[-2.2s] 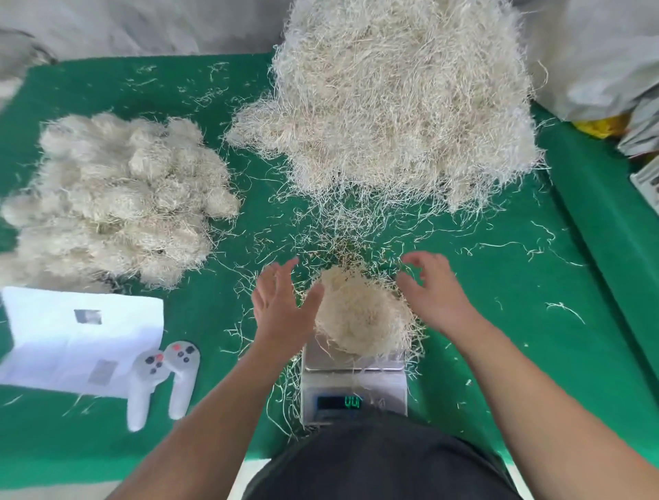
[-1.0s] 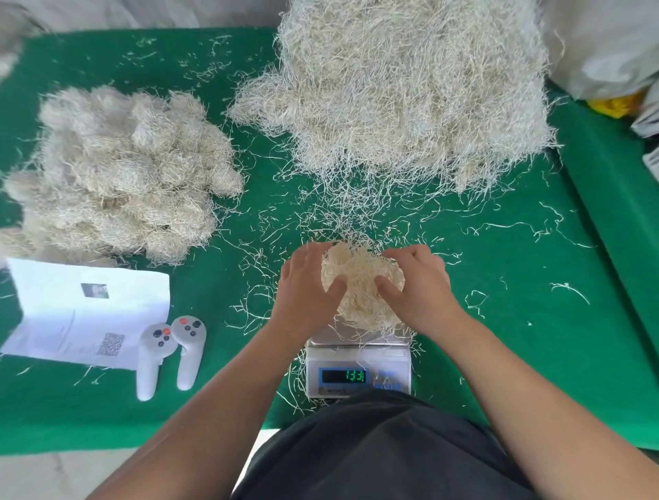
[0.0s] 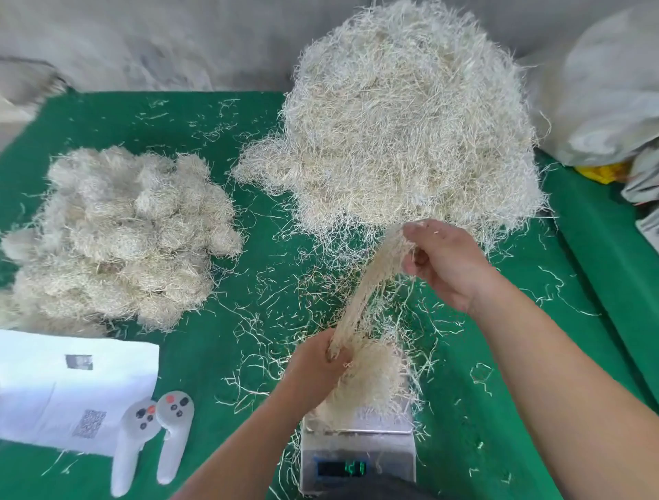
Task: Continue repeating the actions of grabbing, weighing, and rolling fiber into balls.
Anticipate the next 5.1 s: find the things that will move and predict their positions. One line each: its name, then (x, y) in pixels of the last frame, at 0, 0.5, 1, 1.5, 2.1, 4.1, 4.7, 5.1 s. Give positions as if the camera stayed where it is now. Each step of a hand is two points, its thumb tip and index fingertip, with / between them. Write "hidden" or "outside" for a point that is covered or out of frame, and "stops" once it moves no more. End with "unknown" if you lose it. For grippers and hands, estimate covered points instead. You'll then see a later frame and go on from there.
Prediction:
white fiber clump: (366, 371) (342, 403) (368, 374) (355, 360) (369, 377) (395, 214) (383, 240) (384, 270)
left hand: (351, 347)/(352, 349) (327, 378)/(325, 387) (365, 345)/(344, 315) (341, 350)/(332, 328) (357, 381)/(356, 333) (448, 200)/(416, 190) (381, 247)/(395, 229) (377, 214)/(419, 220)
right hand: (403, 229)/(399, 237) (485, 135)/(486, 140) (408, 218)/(413, 202) (404, 373)/(378, 333) (384, 385)/(388, 325) (352, 255)/(365, 179) (385, 233)/(373, 206) (407, 188)/(374, 236)

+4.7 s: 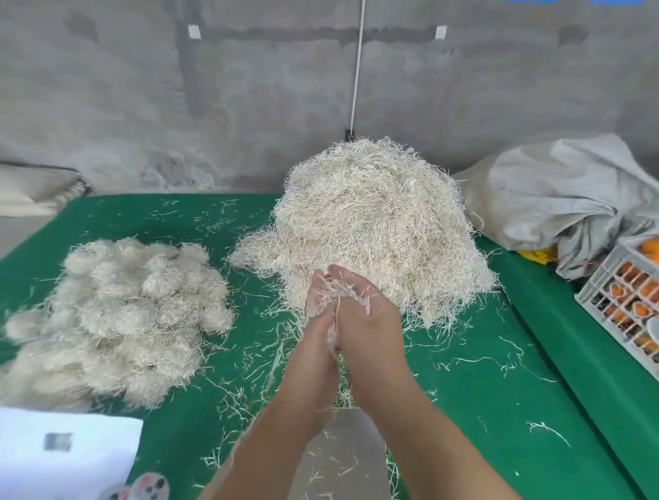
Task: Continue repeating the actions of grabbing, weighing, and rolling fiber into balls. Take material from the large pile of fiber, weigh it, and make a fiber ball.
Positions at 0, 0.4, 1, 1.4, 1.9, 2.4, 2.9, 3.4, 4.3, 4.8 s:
white fiber clump: (338, 304) (334, 322) (345, 343) (348, 348) (295, 321) hidden hidden hidden hidden hidden
white fiber clump: hidden hidden hidden hidden hidden hidden hidden hidden (328, 353) (313, 349)
left hand: (337, 309)/(349, 298) (326, 284)/(359, 289) (349, 327)/(355, 322) (309, 312)/(299, 304) (293, 305)/(314, 314) (214, 284)/(204, 290) (269, 306)/(257, 276) (376, 319)/(377, 309) (334, 327)/(343, 339) (307, 343)/(314, 336)
right hand: (340, 299)/(327, 280) (344, 267)/(329, 301) (340, 310)/(325, 304) (353, 298)/(346, 320) (295, 312)/(279, 301) (274, 321)/(266, 308) (377, 299)/(389, 278) (425, 295)/(441, 289) (336, 375)/(367, 305) (330, 335)/(324, 322)

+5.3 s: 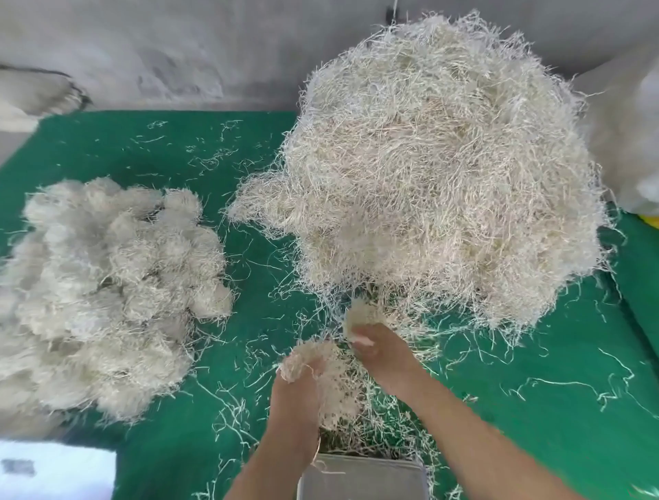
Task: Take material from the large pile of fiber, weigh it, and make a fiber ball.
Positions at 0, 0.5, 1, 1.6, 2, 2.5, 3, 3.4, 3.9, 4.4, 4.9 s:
white fiber clump: (327, 381) (348, 403) (377, 433) outside outside stops
right hand: (354, 346)/(348, 327) (381, 425)/(419, 353) (402, 463)/(387, 428) outside/(389, 491) outside/(446, 495) outside outside outside (441, 447)/(446, 402) (478, 289)/(489, 270) (461, 418)/(473, 388)

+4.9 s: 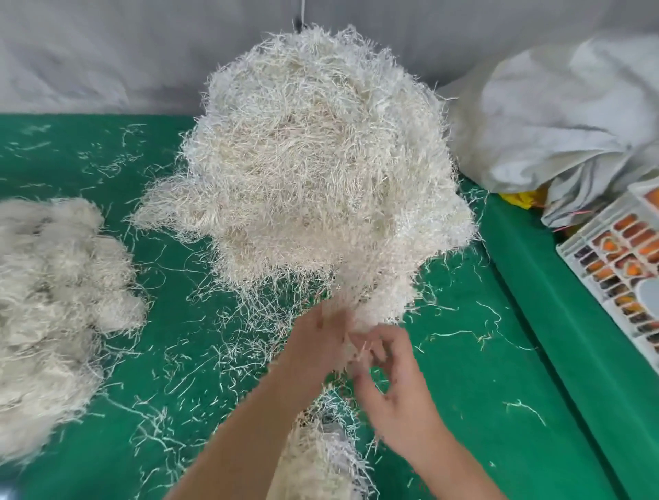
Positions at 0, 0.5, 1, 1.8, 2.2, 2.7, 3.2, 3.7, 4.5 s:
white fiber clump: (314, 466) (314, 466) (314, 466) (314, 466) (314, 466) outside outside outside outside
small white fiber tuft: (366, 309) (282, 377) (272, 336) (244, 339) (295, 451) hidden hidden hidden hidden
left hand: (350, 304)/(354, 304) (259, 373)/(271, 352) (280, 350)/(258, 360) (239, 333)/(257, 304) (255, 471)/(257, 469) outside/(252, 449) outside/(263, 455) outside/(249, 455) (293, 492)/(283, 446)
right hand: (352, 365)/(356, 336) (322, 347)/(302, 308) (376, 261)/(373, 245) (283, 397)/(301, 264) (331, 422)/(333, 409) outside/(318, 433) outside/(284, 466) outside/(299, 449) outside/(280, 478)

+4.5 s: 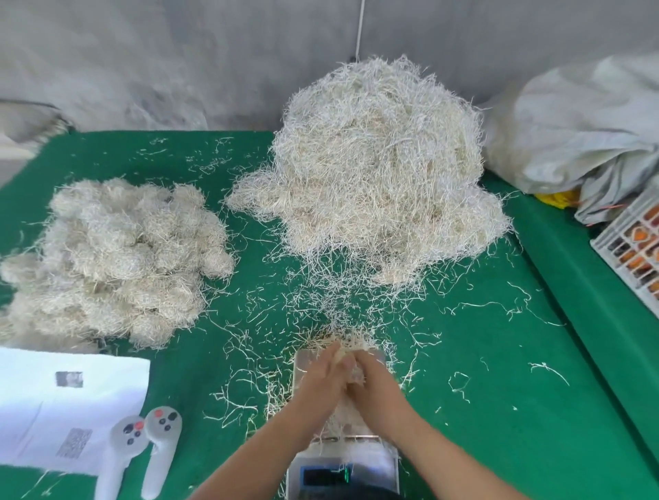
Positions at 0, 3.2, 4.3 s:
white fiber clump: (347, 376) (306, 252) hidden
left hand: (352, 349)/(342, 336) (312, 236)/(301, 231) (377, 272)/(376, 258)
right hand: (350, 384)/(338, 360) (334, 240)/(329, 232) (398, 252)/(405, 241)

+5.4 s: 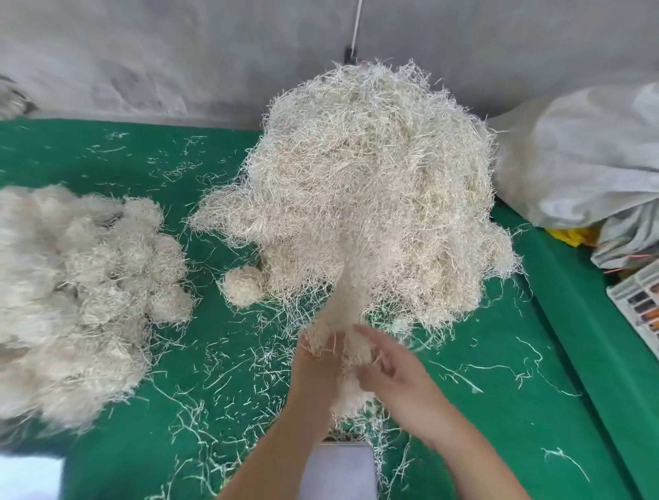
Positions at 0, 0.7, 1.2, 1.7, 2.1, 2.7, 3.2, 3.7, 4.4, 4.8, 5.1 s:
white fiber clump: (345, 345) (321, 392) (228, 366) (294, 341) (318, 479) outside outside outside (339, 488) (344, 495) (339, 482)
left hand: (346, 334)/(338, 325) (335, 375)/(325, 389) (222, 356)/(225, 376) (268, 339)/(292, 333) (298, 428)/(288, 413) outside/(201, 445) outside outside (333, 445)/(344, 466) (367, 462)/(340, 379) (344, 422)/(376, 433)
right hand: (356, 362)/(353, 323) (367, 274)/(369, 281) (425, 266)/(434, 264) (373, 366)/(413, 337) (348, 413)/(352, 398) outside/(390, 457) outside outside/(387, 497) (348, 464)/(282, 479) (365, 394)/(333, 411) (341, 441)/(315, 434)

